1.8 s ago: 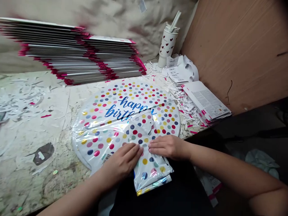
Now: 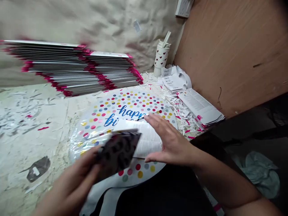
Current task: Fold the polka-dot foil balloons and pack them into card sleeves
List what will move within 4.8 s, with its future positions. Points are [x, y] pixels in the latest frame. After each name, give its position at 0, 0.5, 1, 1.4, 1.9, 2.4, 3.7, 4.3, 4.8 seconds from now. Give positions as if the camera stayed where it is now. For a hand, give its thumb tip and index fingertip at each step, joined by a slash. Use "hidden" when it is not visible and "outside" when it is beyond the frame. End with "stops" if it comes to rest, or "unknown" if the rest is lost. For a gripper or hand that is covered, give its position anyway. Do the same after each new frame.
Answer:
folded polka-dot foil balloon: [118, 153] [147, 109] [134, 119] [135, 126] [134, 130] [139, 130] [122, 134] hidden hidden
white and pink card sleeve: [142, 138] [139, 140] [137, 165] [140, 167] [144, 178] [143, 174] [119, 130] [133, 162] [135, 166]
left hand: [113, 166]/[121, 152] [156, 166]/[153, 144] [136, 142]/[127, 140] [140, 145]/[135, 147] [143, 147]/[139, 149] [146, 146]/[144, 149] [129, 151]/[110, 124] [124, 159]/[128, 177] [127, 161]/[131, 182]
right hand: [144, 166]/[139, 129] [152, 111]/[149, 106] [138, 117]/[136, 116] [141, 121]/[140, 121] [134, 130]/[132, 126] [137, 131]/[135, 127] [141, 146]/[139, 126] [132, 148]/[131, 150] [132, 153]/[132, 155]

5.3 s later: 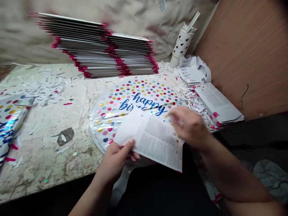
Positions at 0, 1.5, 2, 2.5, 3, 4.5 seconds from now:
white and pink card sleeve: [151, 138] [145, 130] [143, 122] [139, 115] [150, 124] [147, 120]
left hand: [136, 142]/[138, 155] [128, 141]/[131, 132] [139, 151]/[145, 144] [141, 138]/[144, 130] [127, 162]/[133, 151] [137, 134]/[135, 139]
right hand: [177, 120]/[172, 121] [168, 126]/[168, 123] [155, 145]/[152, 140] [152, 133]/[146, 126] [164, 159]/[157, 144] [149, 148]/[145, 144]

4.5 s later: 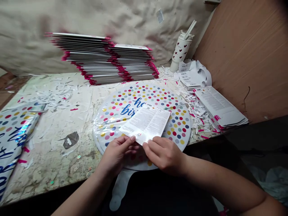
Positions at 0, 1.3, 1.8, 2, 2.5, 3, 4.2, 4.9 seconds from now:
white and pink card sleeve: [146, 124] [150, 102] [77, 30] [78, 32] stops
left hand: [137, 138]/[135, 143] [125, 117]/[115, 93] [67, 17]/[79, 27] [97, 36]/[98, 33] [140, 163]/[145, 166] [145, 146]/[136, 144] [100, 149]/[92, 128] [101, 148]/[118, 140]
right hand: [148, 151]/[144, 148] [158, 104]/[154, 100] [167, 115]/[162, 112] [161, 152]/[152, 141] [164, 159]/[154, 157] [146, 154]/[146, 148] [157, 148]/[154, 147] [179, 120]/[174, 108]

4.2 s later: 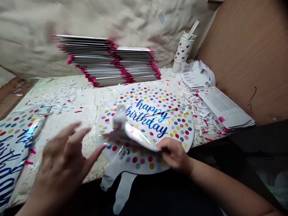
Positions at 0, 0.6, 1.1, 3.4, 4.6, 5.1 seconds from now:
polka-dot happy birthday foil balloon: [144, 122] [141, 120] [139, 107] [140, 79] [139, 136] [140, 139]
left hand: [103, 152]/[96, 131] [105, 150]/[121, 142] [108, 112]/[106, 114] [123, 138]/[122, 124] [108, 107]/[114, 104] [159, 130]/[165, 120]
right hand: [160, 151]/[158, 150] [182, 121]/[177, 109] [178, 99]/[180, 104] [135, 75]/[136, 80] [163, 148]/[155, 149] [167, 146]/[159, 146]

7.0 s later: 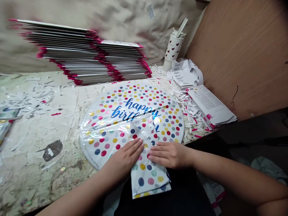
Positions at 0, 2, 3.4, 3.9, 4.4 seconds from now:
polka-dot happy birthday foil balloon: [148, 159] [135, 175] [162, 124] hidden hidden
white and pink card sleeve: [212, 105] [135, 133] [141, 156] [142, 139] [66, 145]
left hand: [136, 159]/[147, 148] [123, 161]/[127, 152] [153, 131]/[151, 132] [145, 125]/[145, 125] [108, 111]/[109, 105]
right hand: [159, 160]/[150, 158] [147, 151]/[135, 144] [161, 121]/[162, 119] [159, 119]/[159, 109] [134, 134]/[134, 123]

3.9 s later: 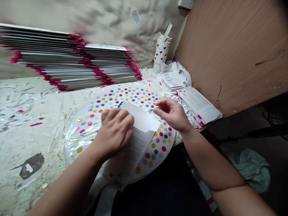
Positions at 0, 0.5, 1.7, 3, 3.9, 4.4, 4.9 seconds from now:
white and pink card sleeve: [130, 144] [43, 161] [108, 157] [109, 144] [127, 140] [131, 142] [125, 130]
left hand: [134, 129]/[134, 129] [95, 117]/[97, 110] [109, 156]/[107, 137] [106, 152]/[104, 162] [125, 171]/[129, 165] [128, 169]/[130, 162] [128, 158]/[132, 152]
right hand: [148, 122]/[148, 111] [124, 139]/[124, 127] [136, 136]/[133, 124] [173, 145]/[172, 147] [143, 165]/[142, 160] [137, 170]/[133, 158] [138, 150]/[135, 147]

